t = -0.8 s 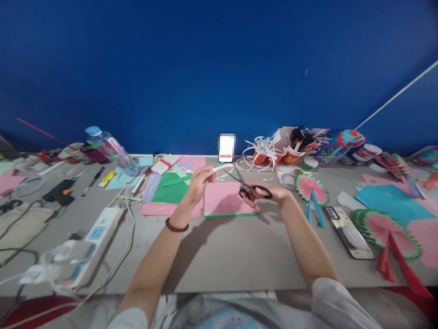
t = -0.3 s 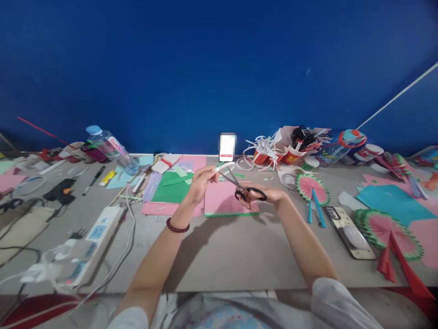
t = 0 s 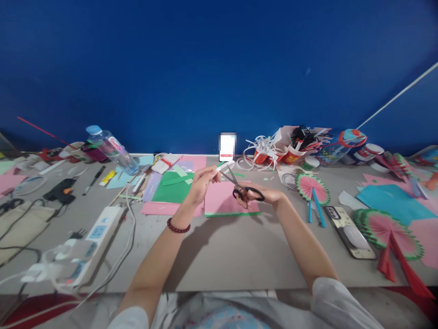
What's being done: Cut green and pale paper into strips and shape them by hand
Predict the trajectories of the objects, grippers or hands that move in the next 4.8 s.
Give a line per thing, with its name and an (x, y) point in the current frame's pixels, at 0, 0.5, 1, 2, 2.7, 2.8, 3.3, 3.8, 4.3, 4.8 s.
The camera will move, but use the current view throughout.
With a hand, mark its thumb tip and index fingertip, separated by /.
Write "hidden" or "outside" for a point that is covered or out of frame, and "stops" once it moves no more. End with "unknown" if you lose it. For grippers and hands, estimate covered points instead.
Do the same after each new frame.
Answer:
left hand: (217, 171)/(219, 183) (218, 172)/(222, 182) (220, 174)/(223, 186) (223, 175)/(224, 189) stops
right hand: (249, 194)/(240, 198) (240, 193)/(234, 194) stops

